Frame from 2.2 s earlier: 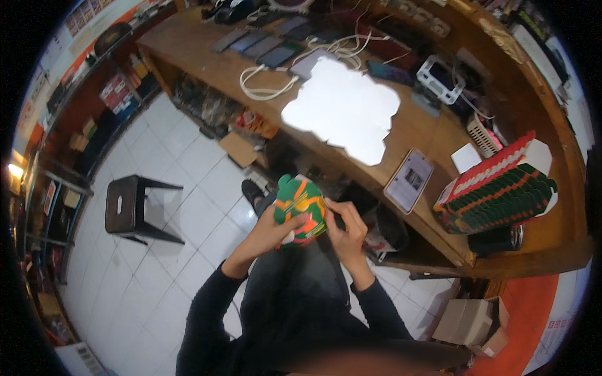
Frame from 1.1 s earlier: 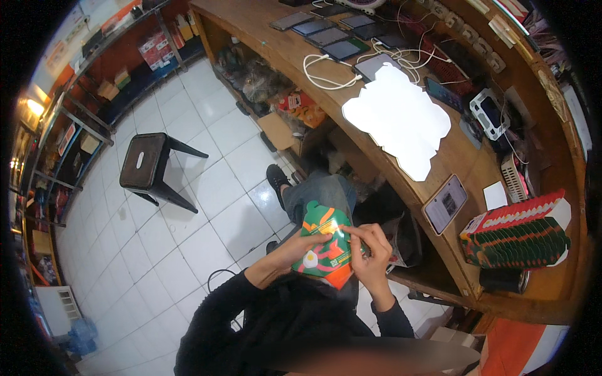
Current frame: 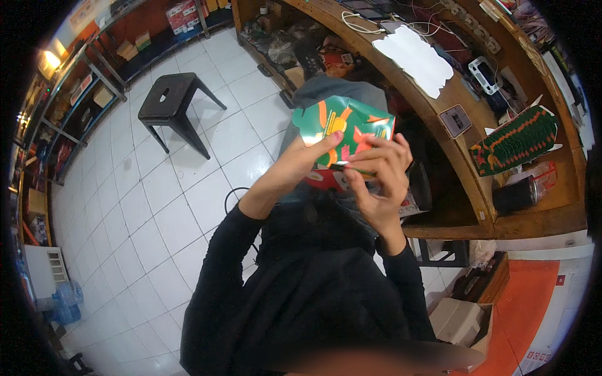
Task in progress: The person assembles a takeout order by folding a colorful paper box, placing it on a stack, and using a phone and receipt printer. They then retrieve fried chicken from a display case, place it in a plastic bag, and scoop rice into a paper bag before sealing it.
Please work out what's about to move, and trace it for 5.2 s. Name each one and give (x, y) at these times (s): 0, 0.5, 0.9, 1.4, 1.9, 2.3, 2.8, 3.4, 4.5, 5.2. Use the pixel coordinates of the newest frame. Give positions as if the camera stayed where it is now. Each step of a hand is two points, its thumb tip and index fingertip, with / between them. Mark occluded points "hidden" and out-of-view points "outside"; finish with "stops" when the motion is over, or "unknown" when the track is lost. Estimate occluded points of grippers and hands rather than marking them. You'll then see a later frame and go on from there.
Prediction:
green and orange patterned paper box: (343, 139) (360, 106) (338, 53) (398, 13) (523, 59) (571, 143) (540, 150) (546, 138) (541, 122) (541, 122)
left hand: (338, 135)/(346, 137) (348, 113)/(352, 105) (321, 68)/(318, 64) (375, 26)/(386, 22) (490, 38)/(502, 23) (527, 119)/(538, 101) (537, 98)/(536, 100) (534, 124)/(544, 127) outside outside
right hand: (345, 172)/(350, 166) (375, 132)/(380, 138) (355, 63)/(366, 65) (414, 21)/(430, 24) (508, 55)/(538, 90) (554, 142)/(561, 158) (527, 159)/(528, 165) (554, 172)/(545, 173) (461, 3)/(464, 6) outside

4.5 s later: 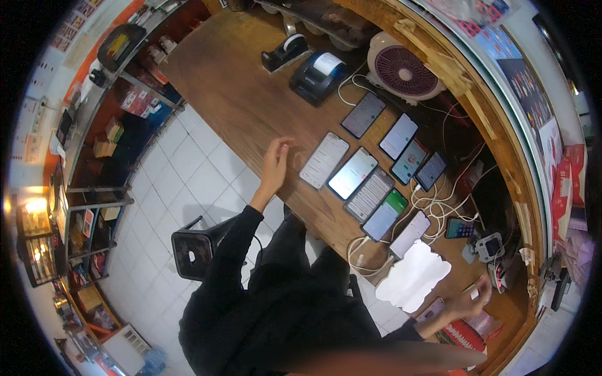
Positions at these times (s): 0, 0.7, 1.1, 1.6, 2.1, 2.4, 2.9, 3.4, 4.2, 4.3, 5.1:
long white receipt: (326, 64) (326, 64) (326, 64) (309, 110) (299, 146) (265, 147) (293, 155) (243, 137) (352, 27) (378, 24) hidden
short white receipt: hidden hidden hidden hidden hidden (242, 135) (244, 153) (239, 92) (273, 124) (266, 126) (90, 141)
left hand: (287, 146)/(294, 142) (290, 111)/(292, 95) (305, 119)/(314, 100) (303, 124)/(313, 106) (286, 109)/(298, 87) (248, 135)/(263, 123) (245, 159)/(246, 155) (239, 106)/(240, 109) (267, 123)/(261, 125) (264, 127)/(258, 127) (85, 153)/(90, 137)
right hand: (483, 283)/(485, 282) (337, 117)/(338, 107) (352, 77)/(357, 82) (326, 133)/(331, 132) (296, 140)/(307, 145) (267, 150)/(277, 150) (294, 134)/(294, 144) (257, 168)/(262, 165) (377, 9)/outside (390, 2)/outside (427, 23)/(439, 14)

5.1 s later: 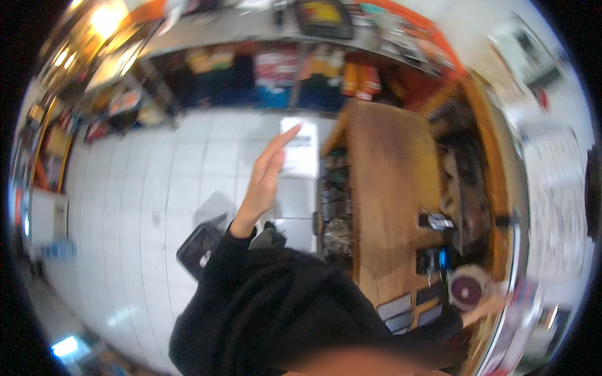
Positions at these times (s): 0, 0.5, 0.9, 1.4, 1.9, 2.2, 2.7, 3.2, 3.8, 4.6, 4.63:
short white receipt: (299, 148) (206, 90) (148, 69) (100, 106) (69, 84) hidden hidden hidden hidden hidden hidden
red and white takeout carton: hidden hidden hidden hidden hidden hidden hidden hidden (90, 134) (78, 145) (79, 145)
left hand: (282, 152)/(297, 133) (175, 90)/(199, 79) (123, 75)/(144, 68) (101, 109)/(90, 110) (74, 122)/(74, 121) (60, 145)/(63, 146) (47, 139)/(49, 137) (45, 134)/(48, 133) (89, 143)/(90, 142) (82, 152)/(83, 153) (82, 153)/(83, 153)
right hand: (499, 291)/(507, 292) (396, 171)/(402, 169) (228, 67)/(226, 67) (98, 102)/(91, 103) (71, 79)/(67, 79) unknown

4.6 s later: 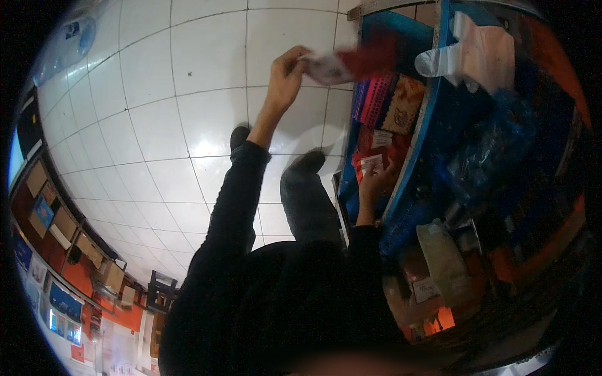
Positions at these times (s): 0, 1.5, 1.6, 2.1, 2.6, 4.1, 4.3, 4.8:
red and white takeout carton: (348, 62) (435, 369) stops
red and white takeout carton: (382, 142) (382, 136) (381, 137) (351, 126) (335, 320) outside outside outside
left hand: (308, 64)/(312, 59) (375, 148)/(370, 139) (377, 149)/(373, 139) (324, 147)/(321, 143) (284, 340)/(291, 340) outside outside outside
right hand: (370, 161)/(388, 156) (376, 145)/(384, 146) (378, 144)/(386, 144) (391, 142)/(387, 134) (329, 328)/(379, 291) outside outside outside

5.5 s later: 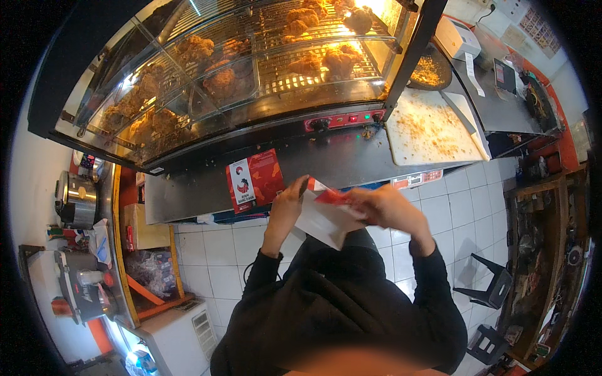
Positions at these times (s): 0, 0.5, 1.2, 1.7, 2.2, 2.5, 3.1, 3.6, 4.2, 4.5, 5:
red and white takeout carton: (327, 211) (332, 235) (357, 163) (334, 146) (340, 151) stops
sliding glass door of the food warmer: (127, 99) (127, 99) (127, 99) (127, 99) (140, 98) (154, 97) (162, 67) stops
left hand: (307, 196)/(305, 172) (301, 231)/(305, 219) (302, 167)/(294, 151) (296, 158)/(287, 153) (140, 133)/(126, 141) (148, 120)/(127, 134) (232, 181)/(221, 171) (172, 182)/(178, 174) (177, 189)/(177, 188) (177, 189)/(178, 188) (180, 189)/(182, 188)
right hand: (357, 206)/(351, 192) (352, 223)/(367, 190) (383, 162)/(377, 143) (376, 87)/(373, 79) (442, 96)/(431, 80) (419, 98)/(431, 81) (187, 170)/(202, 96) (174, 88)/(189, 53) (242, 41)/(247, 27) (241, 42)/(247, 26) (219, 42)/(222, 22)

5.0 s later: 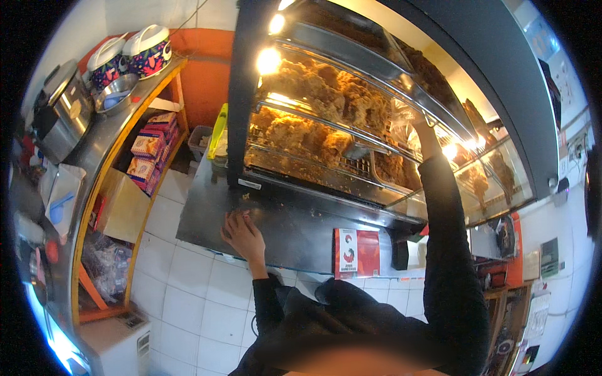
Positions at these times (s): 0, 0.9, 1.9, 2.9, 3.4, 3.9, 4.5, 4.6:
sliding glass door of the food warmer: (480, 183) (480, 183) (490, 175) hidden hidden hidden hidden hidden
piece of fried chicken: (397, 120) (478, 198) (508, 254) (484, 201) (491, 195) stops
left hand: (246, 216)/(242, 213) (238, 218)/(237, 214) (434, 198)/(445, 183) unknown
right hand: (394, 114)/(403, 98) (436, 215)/(450, 195) (500, 260)/(496, 254) (448, 200)/(453, 186) (453, 193)/(454, 182) (471, 182)/(468, 181) (457, 193)/(457, 191) (462, 187)/(462, 186)

